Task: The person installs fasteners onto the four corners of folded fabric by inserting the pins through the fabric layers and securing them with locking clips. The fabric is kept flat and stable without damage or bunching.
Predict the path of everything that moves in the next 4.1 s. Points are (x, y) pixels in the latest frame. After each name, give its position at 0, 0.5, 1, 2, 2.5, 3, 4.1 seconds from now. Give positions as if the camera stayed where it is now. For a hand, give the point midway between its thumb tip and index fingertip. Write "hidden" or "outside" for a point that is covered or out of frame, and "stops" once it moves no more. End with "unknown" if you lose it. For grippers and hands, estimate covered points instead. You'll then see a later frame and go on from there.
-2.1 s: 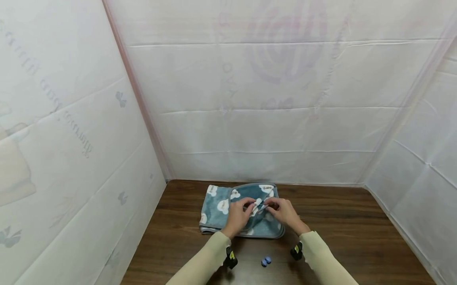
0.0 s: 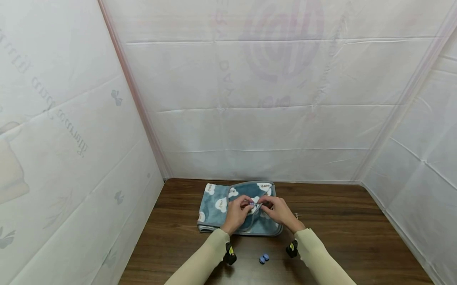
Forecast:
right hand: (253, 206) (253, 207) (253, 208) (254, 207) (254, 207) (254, 206) (282, 213)

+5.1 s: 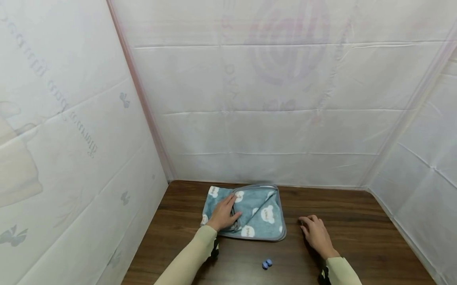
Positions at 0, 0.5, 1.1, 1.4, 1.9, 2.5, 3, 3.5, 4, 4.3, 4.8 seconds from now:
left hand: (233, 205) (233, 206) (232, 206) (232, 206) (237, 204) (262, 216) (265, 231) (265, 242) (263, 240) (263, 239) (263, 230)
right hand: (296, 224) (298, 225) (299, 226) (300, 225) (306, 222) (313, 226) (316, 227) (319, 228) (320, 230) stops

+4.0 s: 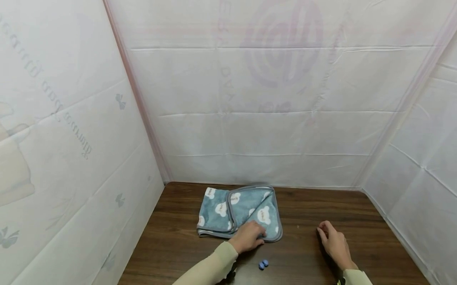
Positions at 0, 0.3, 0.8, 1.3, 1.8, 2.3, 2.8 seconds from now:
thin fastener pin: hidden hidden hidden (310, 232) (295, 218) (282, 211) (274, 210)
left hand: (259, 240) (259, 239) (259, 231) (256, 222) (255, 218) (253, 215) (252, 213)
right hand: (315, 230) (315, 231) (313, 233) (306, 232) (294, 223) (282, 213) (270, 212)

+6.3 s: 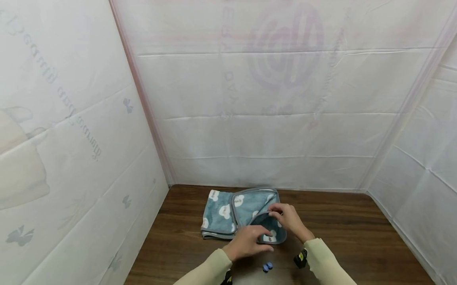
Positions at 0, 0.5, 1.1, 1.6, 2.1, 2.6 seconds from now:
left hand: (267, 243) (273, 270) (269, 272) (272, 256) (260, 223) (252, 210)

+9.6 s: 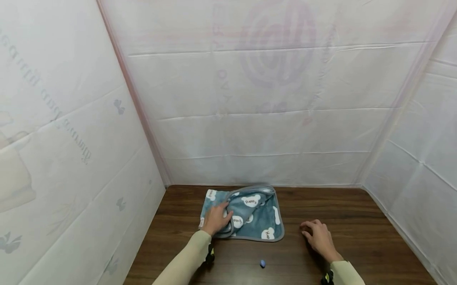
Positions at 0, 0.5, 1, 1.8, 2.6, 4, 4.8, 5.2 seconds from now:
thin fastener pin: hidden hidden (304, 230) (309, 230) (311, 232) (311, 231) (304, 227) (291, 221)
left hand: (225, 207) (225, 209) (225, 208) (254, 211) (267, 238) (261, 225) (262, 222) (259, 217)
right hand: (297, 231) (299, 233) (301, 233) (305, 231) (307, 232) (307, 232) (300, 229) (287, 223)

